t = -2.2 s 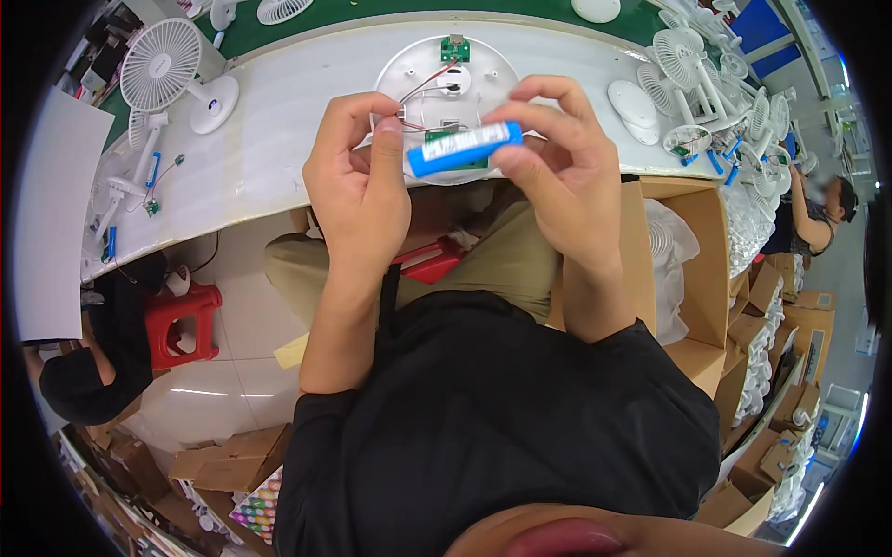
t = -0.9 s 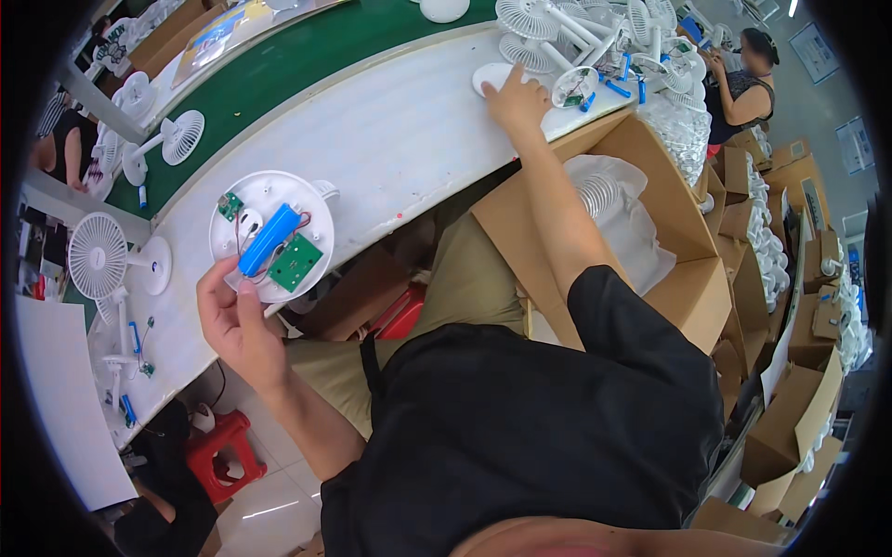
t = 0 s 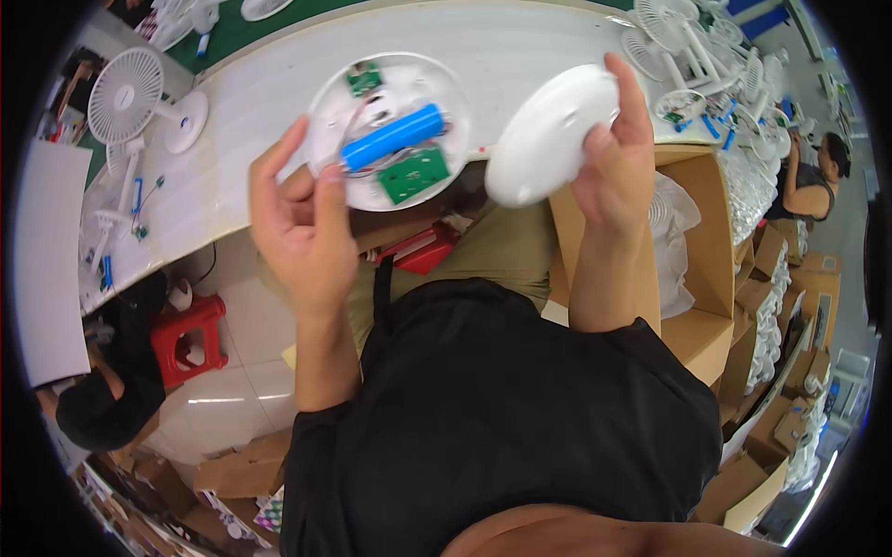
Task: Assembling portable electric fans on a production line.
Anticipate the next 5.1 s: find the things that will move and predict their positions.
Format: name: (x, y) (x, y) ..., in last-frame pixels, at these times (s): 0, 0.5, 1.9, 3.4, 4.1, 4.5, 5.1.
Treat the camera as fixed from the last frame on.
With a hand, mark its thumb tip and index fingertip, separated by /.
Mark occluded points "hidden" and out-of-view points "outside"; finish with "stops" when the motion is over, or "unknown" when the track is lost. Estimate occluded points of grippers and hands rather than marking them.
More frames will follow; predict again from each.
white portable fan: (389, 130) (336, 105) (346, 166) (405, 211) (389, 209) (381, 213) (366, 225)
white round base cover: (552, 135) (406, 153) (311, 213) (324, 271) (320, 277) (316, 278) (300, 305)
left hand: (335, 176)/(301, 127) (352, 201)/(310, 149) (271, 154)/(318, 158) (262, 207)/(312, 225) (244, 213)/(299, 216) (247, 213)/(298, 196) (223, 228)/(290, 222)
right hand: (580, 132)/(594, 70) (439, 150)/(447, 72) (392, 244)/(376, 182) (356, 310)/(327, 198) (332, 296)/(311, 195) (348, 311)/(314, 207) (341, 334)/(304, 180)

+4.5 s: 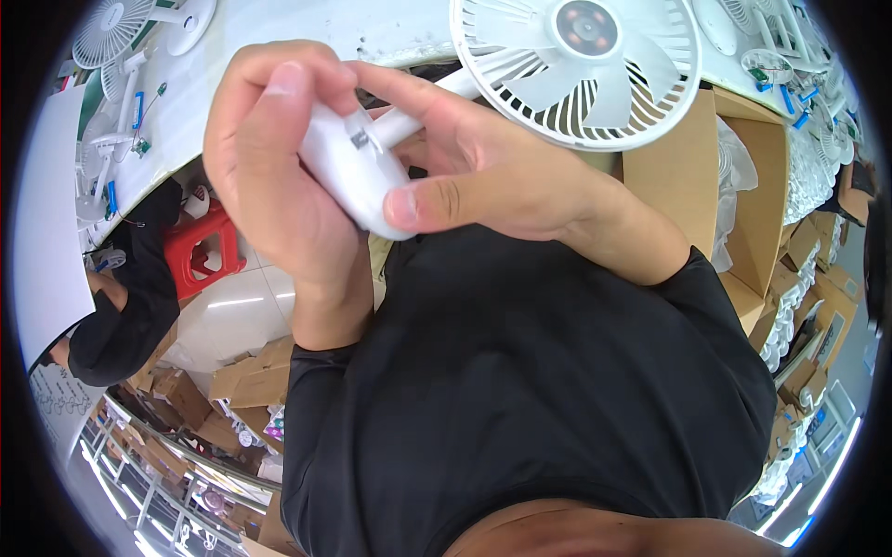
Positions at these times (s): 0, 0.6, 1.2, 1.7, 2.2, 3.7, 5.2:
white portable fan: (453, 91) (453, 94) outside outside hidden hidden hidden
white round base cover: (341, 181) (331, 209) (318, 137) outside hidden hidden hidden
blue cylindrical battery: outside outside outside outside outside (440, 56) outside
left hand: (247, 95)/(322, 68) (211, 120)/(307, 102) (267, 70)/(315, 43) (365, 65)/(375, 58) outside (391, 0)/outside outside
right hand: (383, 226)/(344, 89) (371, 253)/(332, 51) (385, 191)/(343, 59) outside outside outside outside

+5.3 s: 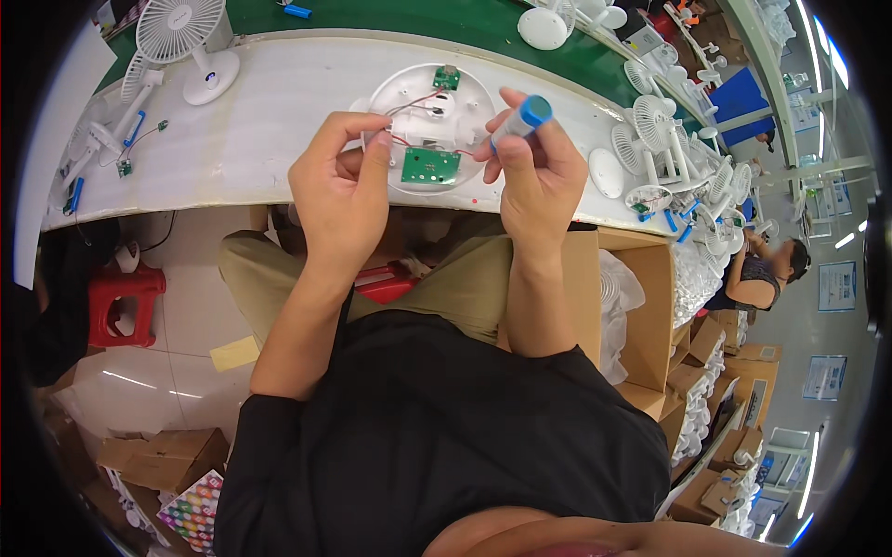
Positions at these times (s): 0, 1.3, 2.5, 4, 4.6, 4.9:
white portable fan: (432, 127) (365, 119) (349, 141) (394, 127) (385, 179) (370, 182)
white round base cover: (606, 173) (595, 158) (570, 97) (408, 181) (401, 247) (384, 240)
blue cylindrical battery: (520, 123) (374, 119) (351, 143) hidden hidden hidden
left hand: (383, 143)/(386, 126) (324, 133)/(320, 112) (298, 157)/(298, 143) (348, 243)/(308, 179) (340, 296)/(306, 223) (335, 284)/(315, 230)
right hand: (507, 136)/(508, 102) (581, 152)/(599, 152) (568, 100)/(598, 91) (430, 196)/(454, 133) (421, 271)/(444, 175) (392, 261)/(394, 173)

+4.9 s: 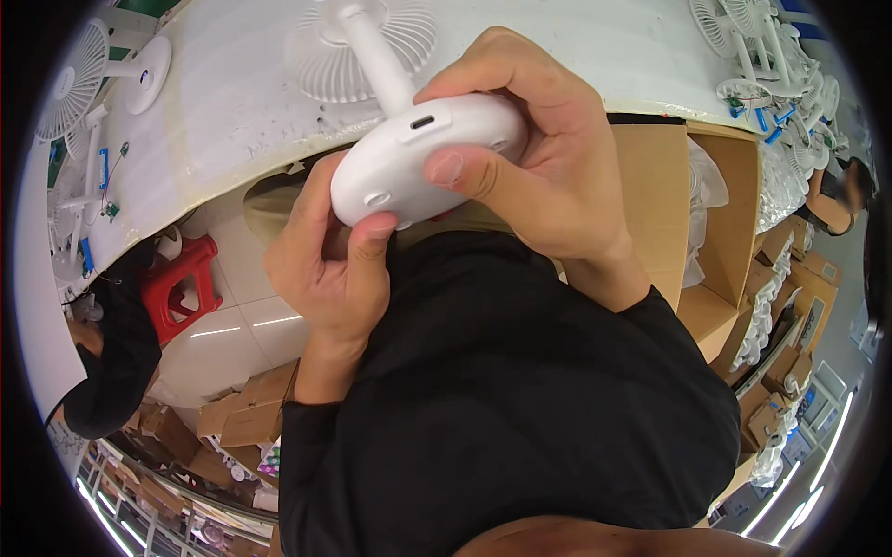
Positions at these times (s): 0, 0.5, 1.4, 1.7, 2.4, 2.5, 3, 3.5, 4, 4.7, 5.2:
white portable fan: (397, 97) (434, 112) (443, 131) (430, 117) (430, 135) (430, 125) (436, 130) (438, 116) (501, 141) outside outside
white round base cover: (425, 164) (361, 187) (357, 224) (322, 238) (341, 254) (332, 255) (331, 273) (347, 252) (360, 244) (468, 10) outside
left hand: (382, 214)/(351, 156) (214, 113)/(284, 122) (213, 160)/(310, 165) (188, 273)/(296, 255) (233, 189)/(310, 202) (206, 215)/(293, 215) (187, 190)/(293, 162) (215, 145)/(277, 146) (300, 115)/(337, 95) (403, 41)/(398, 26) (386, 64)/(391, 58)
right hand: (439, 182)/(422, 86) (405, 208)/(377, 133) (385, 245)/(340, 121) (350, 289)/(299, 128) (360, 287)/(298, 147) (361, 294)/(303, 145) (377, 294)/(317, 114) (378, 231)/(334, 94) (420, 246)/(375, 59) (493, 23)/outside outside

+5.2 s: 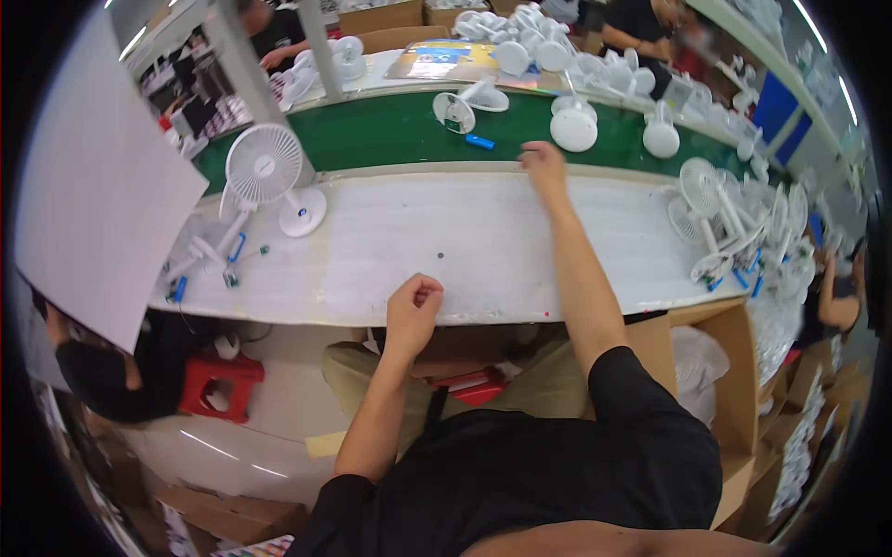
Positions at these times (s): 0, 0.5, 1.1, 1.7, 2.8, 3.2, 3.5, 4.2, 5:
white portable fan: (468, 104) (468, 104) (371, 172) (463, 267) (497, 228) (474, 242) (460, 248) (449, 269) (393, 244)
blue cylindrical battery: (479, 142) (479, 142) (398, 233) (468, 358) (509, 330) (501, 336) (501, 333) (488, 337) (493, 191)
left hand: (436, 293)/(441, 288) (342, 114)/(348, 103) (345, 138)/(350, 132) (453, 272)/(438, 265) (495, 242)/(488, 247) (463, 239)/(460, 234) (439, 241)/(437, 230) (408, 261)/(412, 244) (364, 262)/(359, 241)
right hand: (532, 159)/(527, 145) (374, 220)/(367, 222) (433, 168)/(426, 172) (514, 264)/(499, 236) (524, 227)/(522, 214) (496, 230)/(489, 218) (469, 237)/(460, 222) (437, 224)/(436, 215) (475, 245)/(502, 187)

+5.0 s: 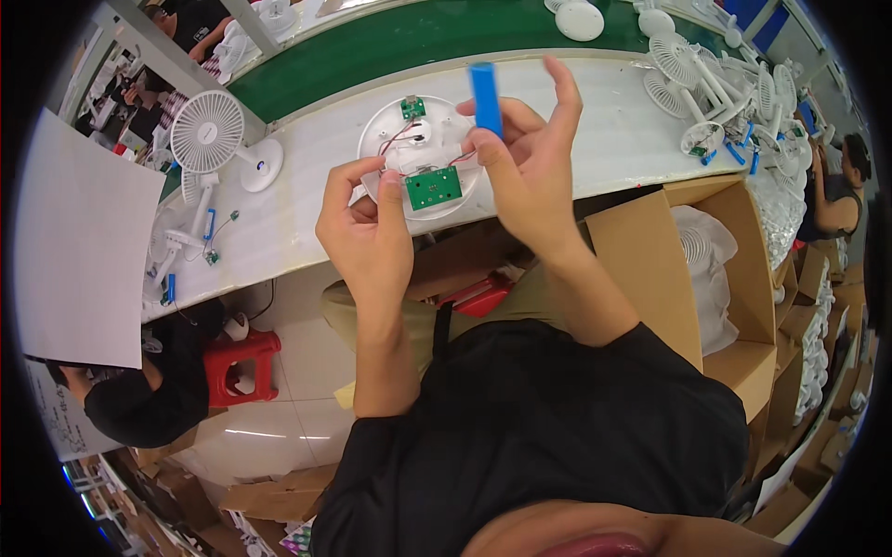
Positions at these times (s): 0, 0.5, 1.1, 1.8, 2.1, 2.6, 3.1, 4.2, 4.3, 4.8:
white portable fan: (421, 156) (418, 171) (272, 183) (217, 174) (211, 171) (244, 198) (339, 219) (414, 194) (415, 195) (389, 204)
blue cylindrical battery: (485, 100) (418, 174) (274, 186) (196, 177) (193, 171) (225, 204) (326, 225) (412, 199) (415, 198) (385, 216)
stack of white base covers: hidden hidden (659, 242) (659, 242) (630, 241) (629, 260) (661, 268) (696, 245) (693, 245) (723, 237)
left hand: (399, 179)/(390, 164) (386, 196)/(376, 173) (238, 192)/(238, 182) (178, 181)/(182, 181) (180, 176)/(181, 183) (200, 210)/(204, 202) (301, 232)/(302, 221) (389, 209)/(384, 197) (392, 207)/(386, 195) (362, 222)/(356, 209)
right hand: (483, 142)/(492, 95) (444, 174)/(443, 159) (306, 193)/(286, 183) (643, 192)/(644, 188) (612, 234)/(625, 223) (624, 266)/(635, 236) (661, 273)/(675, 247) (690, 234)/(701, 229) (683, 208)/(692, 201) (728, 249)/(743, 249)

